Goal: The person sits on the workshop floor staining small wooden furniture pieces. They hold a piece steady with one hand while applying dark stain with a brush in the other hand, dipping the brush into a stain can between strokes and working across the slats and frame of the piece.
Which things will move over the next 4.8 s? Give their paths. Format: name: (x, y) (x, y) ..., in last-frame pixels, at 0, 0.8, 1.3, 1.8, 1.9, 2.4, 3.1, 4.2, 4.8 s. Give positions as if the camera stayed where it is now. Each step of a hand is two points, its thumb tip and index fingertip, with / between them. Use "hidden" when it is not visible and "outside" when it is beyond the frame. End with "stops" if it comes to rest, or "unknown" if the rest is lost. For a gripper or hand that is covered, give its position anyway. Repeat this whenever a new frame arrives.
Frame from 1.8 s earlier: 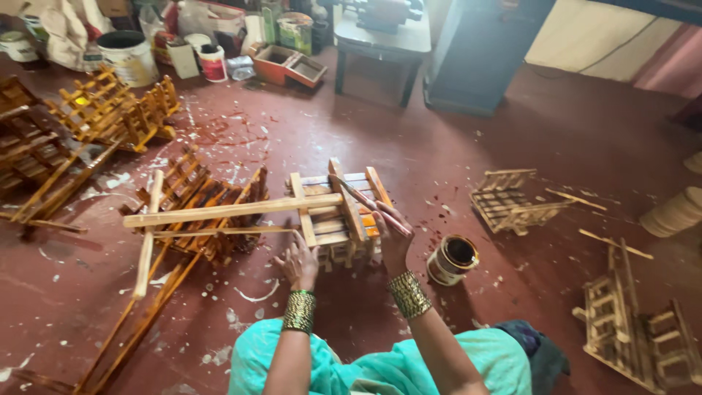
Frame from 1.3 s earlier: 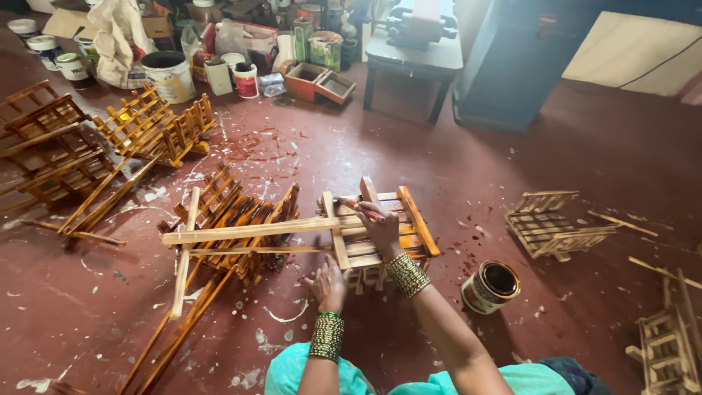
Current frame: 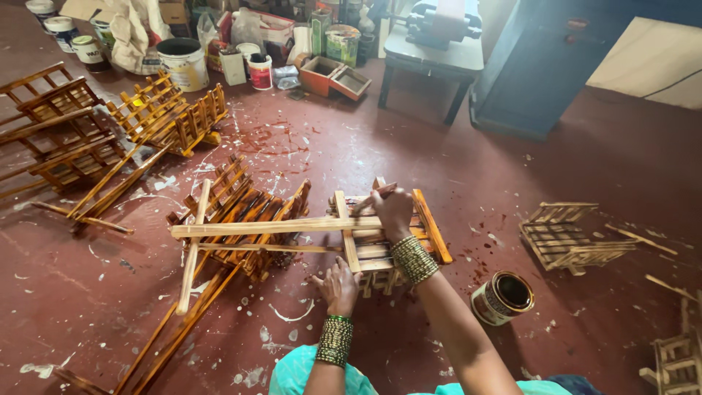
red-handled paintbrush: (373, 199) (371, 199) (386, 189) (391, 195) (393, 198) (393, 192) (414, 185) (522, 286) (560, 298)
left hand: (361, 273)/(336, 255) (364, 273)/(338, 255) (364, 273)/(338, 253) (362, 274)/(336, 253) (361, 273)/(336, 254) (366, 275)/(335, 256) (360, 265)/(336, 249) (349, 266)/(324, 247) (349, 264)/(324, 245)
right hand: (372, 187)/(379, 191) (373, 193)/(381, 197) (393, 176)/(392, 180) (400, 180)/(401, 185) (400, 185)/(399, 190) (391, 179)/(398, 184) (425, 180)/(421, 181) (522, 274)/(518, 280) (583, 294)/(586, 298)

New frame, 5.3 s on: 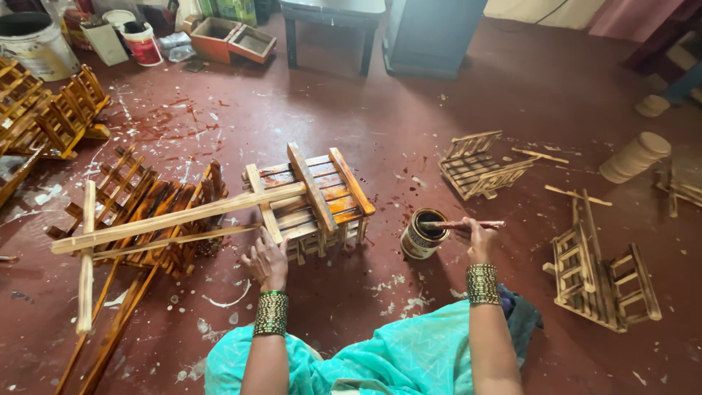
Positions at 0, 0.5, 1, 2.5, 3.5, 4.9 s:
red-handled paintbrush: (460, 224) (448, 223) (465, 223) (455, 242) (437, 211) (311, 165)
left hand: (289, 236)/(259, 224) (288, 236)/(258, 223) (289, 233)/(259, 221) (293, 233)/(260, 222) (295, 240)/(264, 228) (293, 250)/(265, 240)
right hand: (466, 210)/(461, 214) (460, 212)/(455, 212) (485, 216)/(481, 215) (467, 250)/(465, 237) (466, 219)/(458, 211) (322, 153)/(320, 156)

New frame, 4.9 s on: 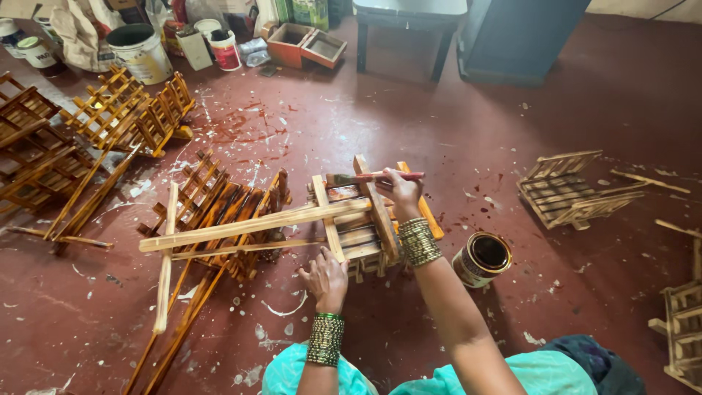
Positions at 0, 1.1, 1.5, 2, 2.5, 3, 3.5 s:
red-handled paintbrush: (374, 177) (377, 181) (375, 176) (375, 170) (368, 164) (363, 147) (368, 150)
left hand: (348, 261)/(321, 247) (349, 261)/(324, 245) (349, 262)/(323, 246) (350, 261)/(323, 245) (353, 262)/(325, 245) (362, 262)/(333, 243) (368, 260)/(338, 242)
right hand: (386, 165)/(383, 168) (389, 168)/(385, 172) (387, 161)/(384, 166) (386, 155)/(384, 159) (370, 151)/(373, 155) (349, 145)/(365, 144) (359, 151)/(372, 152)

